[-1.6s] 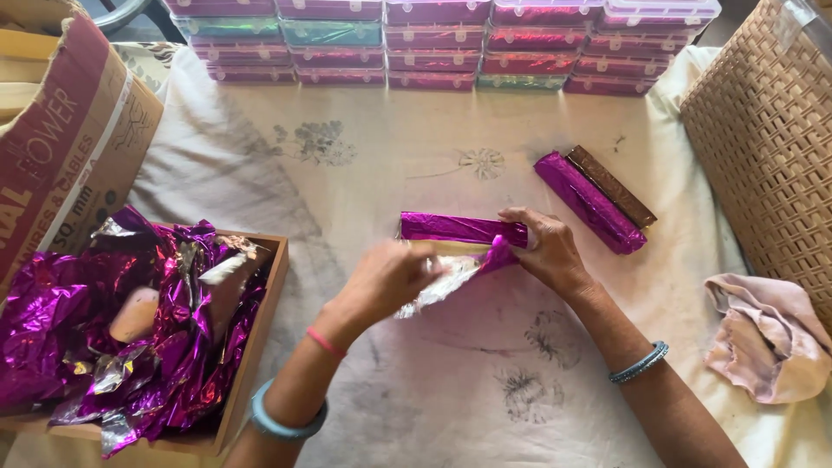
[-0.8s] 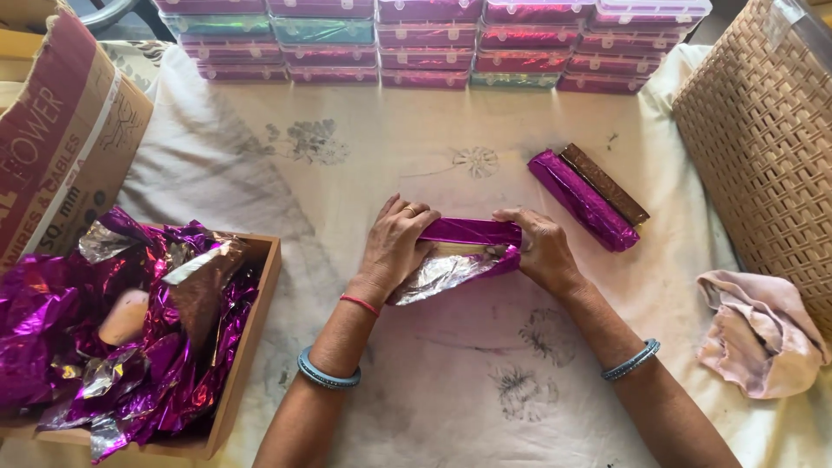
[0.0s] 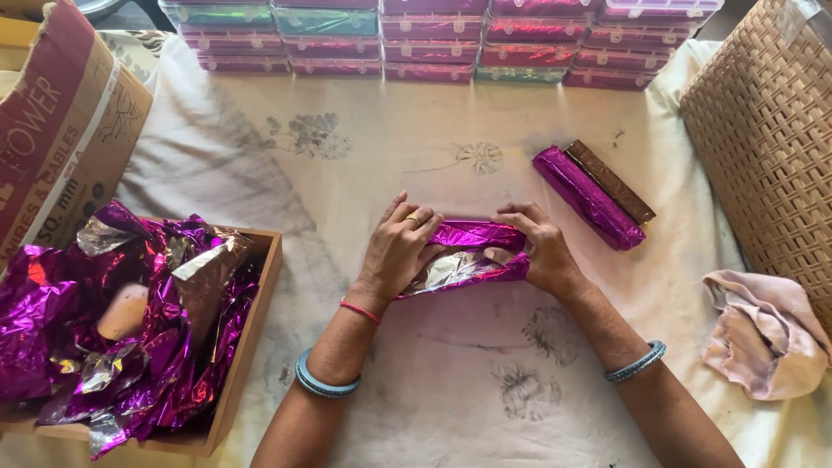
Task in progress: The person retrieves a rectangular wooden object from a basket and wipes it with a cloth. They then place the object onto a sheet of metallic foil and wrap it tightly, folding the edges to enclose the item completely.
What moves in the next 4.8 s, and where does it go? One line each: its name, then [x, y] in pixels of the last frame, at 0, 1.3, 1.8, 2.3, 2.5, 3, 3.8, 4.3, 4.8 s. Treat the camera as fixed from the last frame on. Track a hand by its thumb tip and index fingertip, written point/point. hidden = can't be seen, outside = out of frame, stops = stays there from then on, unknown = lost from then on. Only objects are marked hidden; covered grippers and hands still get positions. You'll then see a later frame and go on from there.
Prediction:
wooden block in magenta foil: [468, 242] [462, 244] [458, 238] [455, 238] [460, 241] [462, 239] [466, 243] [452, 245] [450, 248]
left hand: [443, 249]/[441, 217] [425, 250]/[422, 203] [409, 242]/[405, 194] [387, 234]/[393, 189] [439, 253]/[431, 236] [436, 240]/[426, 218] [432, 253]/[437, 219] [411, 257]/[403, 199] [405, 279]/[402, 207]
right hand: [487, 254]/[491, 217] [494, 248]/[492, 221] [512, 242]/[491, 217] [496, 237]/[498, 220] [495, 241]/[493, 222] [487, 256]/[488, 222] [487, 245]/[485, 223] [479, 257]/[483, 237] [480, 266]/[481, 235]

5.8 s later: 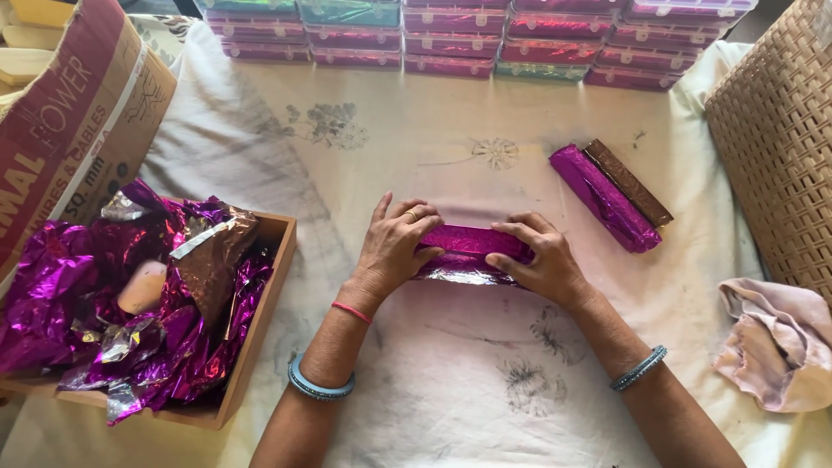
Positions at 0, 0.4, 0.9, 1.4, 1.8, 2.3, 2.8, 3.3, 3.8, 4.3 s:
wooden block in magenta foil: [471, 246] [472, 249] [468, 245] [465, 249] [467, 252] [459, 250] [462, 261] [473, 260] [549, 212] [574, 201]
left hand: [440, 255]/[438, 223] [438, 263]/[438, 231] [437, 276]/[440, 210] [443, 252]/[432, 225] [439, 264]/[434, 234] [434, 243]/[418, 214] [428, 274]/[421, 241] [423, 276]/[417, 236] [516, 356]/[515, 308] [501, 329]/[507, 309]
right hand: [488, 262]/[494, 228] [495, 259]/[493, 230] [493, 261]/[494, 225] [499, 261]/[498, 235] [486, 266]/[492, 225] [487, 271]/[493, 238] [490, 286]/[490, 245] [511, 290]/[511, 250] [567, 257]/[582, 220] [592, 246]/[613, 218]

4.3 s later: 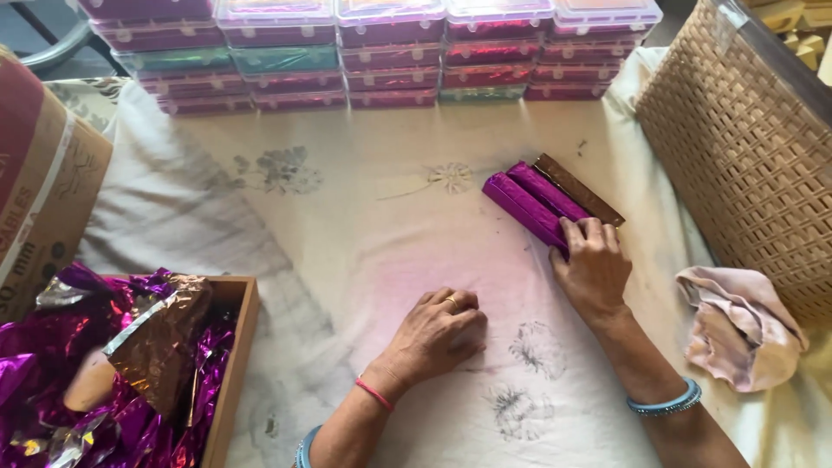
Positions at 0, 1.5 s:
wooden block in magenta foil: [528, 212] [542, 224]
left hand: [477, 347]/[480, 326] [524, 444]/[512, 417]
right hand: [552, 250]/[567, 221] [684, 324]/[704, 289]

